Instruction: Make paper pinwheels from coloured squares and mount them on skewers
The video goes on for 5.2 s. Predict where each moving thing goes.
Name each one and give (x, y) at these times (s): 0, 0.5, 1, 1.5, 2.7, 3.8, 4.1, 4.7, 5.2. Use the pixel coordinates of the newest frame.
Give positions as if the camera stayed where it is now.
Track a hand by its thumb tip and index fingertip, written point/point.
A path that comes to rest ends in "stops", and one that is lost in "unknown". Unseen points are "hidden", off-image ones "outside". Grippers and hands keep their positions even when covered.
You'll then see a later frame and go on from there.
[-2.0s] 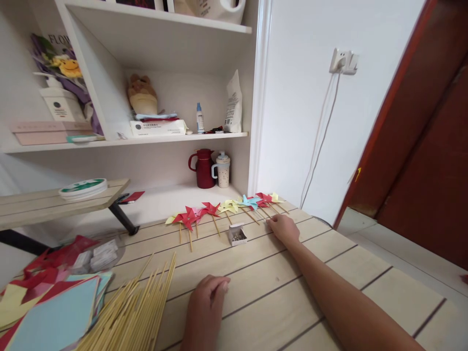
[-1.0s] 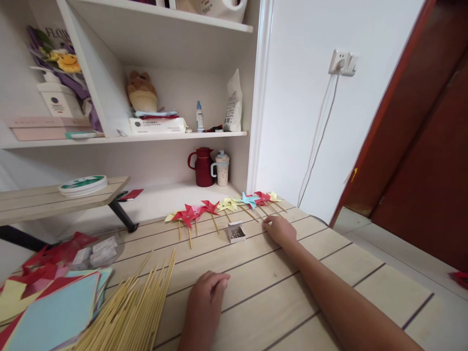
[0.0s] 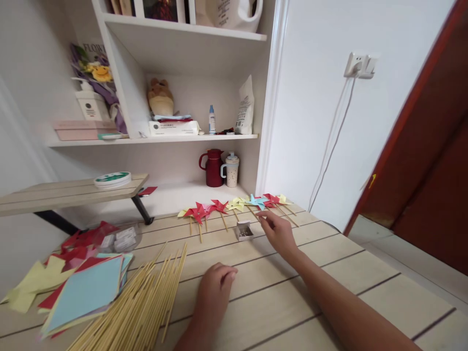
light blue paper square (folded into a pinwheel): (88, 291) (88, 291) (106, 281) (101, 280) (78, 263) (225, 260) (228, 262) (233, 261) (224, 254)
left hand: (232, 272)/(240, 275) (226, 318)/(232, 332) (103, 302)/(116, 274) (86, 298)/(92, 305) (68, 256)/(66, 265) (234, 288)/(240, 277) (194, 256)/(191, 244) (211, 258)/(221, 259) (215, 264)/(215, 269)
right hand: (260, 220)/(255, 218) (227, 268)/(218, 267) (227, 268)/(219, 271) (227, 268)/(219, 271) (225, 265)/(217, 259) (226, 256)/(228, 256) (228, 252)/(227, 250) (232, 248)/(232, 247) (229, 258)/(226, 248)

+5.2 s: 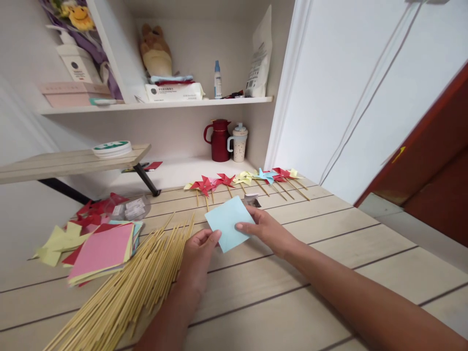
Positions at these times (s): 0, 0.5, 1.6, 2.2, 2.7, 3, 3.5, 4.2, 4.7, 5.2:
light blue paper square (folded into a pinwheel): (230, 223) (221, 224) (207, 224) (213, 225) (208, 225) (208, 225) (211, 225) (210, 225) (214, 223) (219, 223)
left hand: (222, 231)/(222, 236) (214, 226)/(218, 222) (204, 221)/(207, 218) (209, 223)/(212, 219) (204, 224)/(208, 220) (204, 223)/(207, 219) (207, 223)/(210, 219) (206, 224)/(209, 219) (211, 224)/(216, 221) (217, 226)/(222, 222)
right hand: (237, 227)/(233, 217) (235, 226)/(233, 213) (227, 239)/(220, 231) (227, 241)/(218, 232) (227, 240)/(222, 241) (226, 242)/(218, 236) (227, 238)/(224, 243) (224, 243)/(223, 243) (226, 234)/(225, 239) (230, 229)/(231, 235)

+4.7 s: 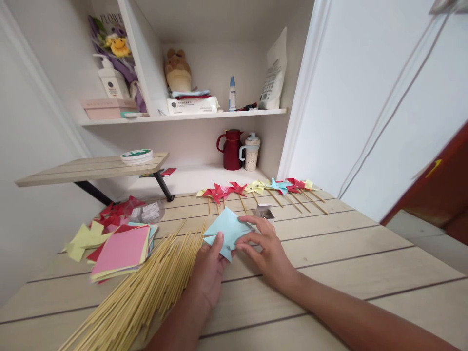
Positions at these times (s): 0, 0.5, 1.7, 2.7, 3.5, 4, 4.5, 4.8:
light blue paper square (folded into a pinwheel): (227, 231) (232, 231) (230, 234) (245, 229) (239, 237) (239, 238) (237, 240) (223, 237)
left hand: (225, 232)/(229, 229) (231, 234)/(235, 230) (233, 240)/(231, 240) (220, 226)/(221, 221) (244, 243)/(248, 241) (239, 239)/(246, 246) (238, 241)/(236, 247) (223, 236)/(222, 241)
right hand: (240, 243)/(238, 248) (244, 238)/(245, 245) (247, 238)/(245, 214) (248, 231)/(246, 232) (243, 238)/(244, 240) (243, 239)/(242, 241) (240, 239)/(240, 244) (250, 232)/(248, 220)

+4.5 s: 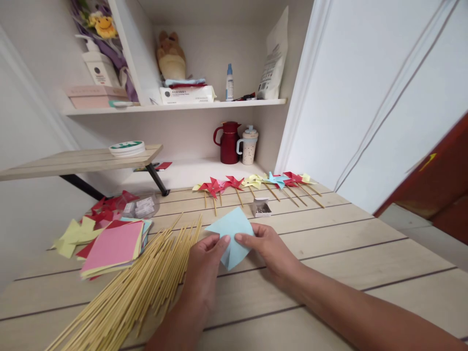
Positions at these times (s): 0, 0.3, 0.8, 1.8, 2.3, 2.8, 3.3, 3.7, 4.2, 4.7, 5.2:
light blue paper square (folded into a pinwheel): (233, 235) (218, 232) (217, 230) (224, 230) (225, 229) (225, 228) (233, 237) (238, 242) (243, 229) (240, 233) (235, 239)
left hand: (234, 236)/(231, 242) (218, 231)/(217, 236) (217, 230)/(215, 233) (228, 234)/(227, 238) (231, 236)/(229, 238) (226, 235)/(226, 240) (230, 239)/(235, 244) (233, 239)/(238, 243) (219, 222)/(222, 221) (239, 239)/(235, 234) (235, 237)/(233, 245)
right hand: (235, 234)/(235, 238) (246, 227)/(244, 215) (233, 252)/(223, 244) (236, 238)/(237, 245) (237, 236)/(239, 242) (237, 237)/(238, 230) (240, 241)/(234, 226) (242, 238)/(240, 243) (245, 228)/(244, 231) (240, 236)/(240, 238) (236, 238)/(237, 240)

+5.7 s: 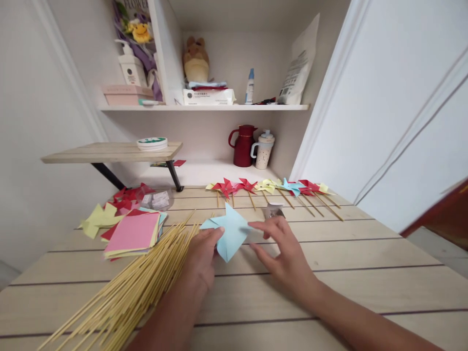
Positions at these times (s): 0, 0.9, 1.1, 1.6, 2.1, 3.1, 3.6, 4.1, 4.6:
light blue paper square (folded into a pinwheel): (230, 230) (239, 230) (239, 228) (243, 229) (243, 231) (251, 240) (257, 233) (258, 228) (256, 227)
left hand: (228, 228)/(226, 232) (241, 231)/(237, 240) (241, 231)/(239, 241) (244, 230)/(241, 239) (246, 233)/(243, 239) (245, 238)/(252, 244) (246, 230)/(245, 226) (240, 222)/(246, 221) (256, 234)/(255, 232)
right hand: (256, 242)/(249, 226) (250, 244)/(245, 248) (251, 238)/(250, 245) (253, 235)/(257, 244) (253, 236)/(258, 245) (258, 238)/(256, 229) (262, 234)/(266, 239) (261, 228)/(264, 235) (260, 226)/(264, 235)

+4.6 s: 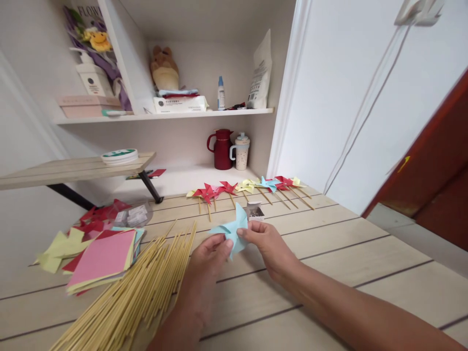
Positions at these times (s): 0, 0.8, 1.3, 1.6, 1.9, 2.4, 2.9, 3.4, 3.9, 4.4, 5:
light blue paper square (folded into a pinwheel): (233, 231) (224, 242) (210, 239) (212, 240) (215, 237) (219, 235) (220, 236) (222, 238) (221, 239) (225, 240) (217, 237)
left hand: (233, 239)/(233, 237) (225, 241)/(224, 246) (210, 236)/(209, 238) (212, 237)/(210, 241) (218, 238)/(217, 244) (222, 239)/(219, 245) (224, 241)/(221, 245) (226, 240)/(223, 246) (222, 239)/(221, 242) (227, 241)/(225, 249) (220, 238)/(217, 243)
right hand: (237, 230)/(242, 238) (234, 234)/(232, 231) (234, 253)/(220, 249) (228, 258)/(220, 257) (229, 252)/(224, 256) (228, 243)/(233, 250) (229, 241)/(237, 251) (230, 242)/(236, 251) (242, 221)/(237, 212) (225, 257)/(224, 249) (230, 243)/(236, 237)

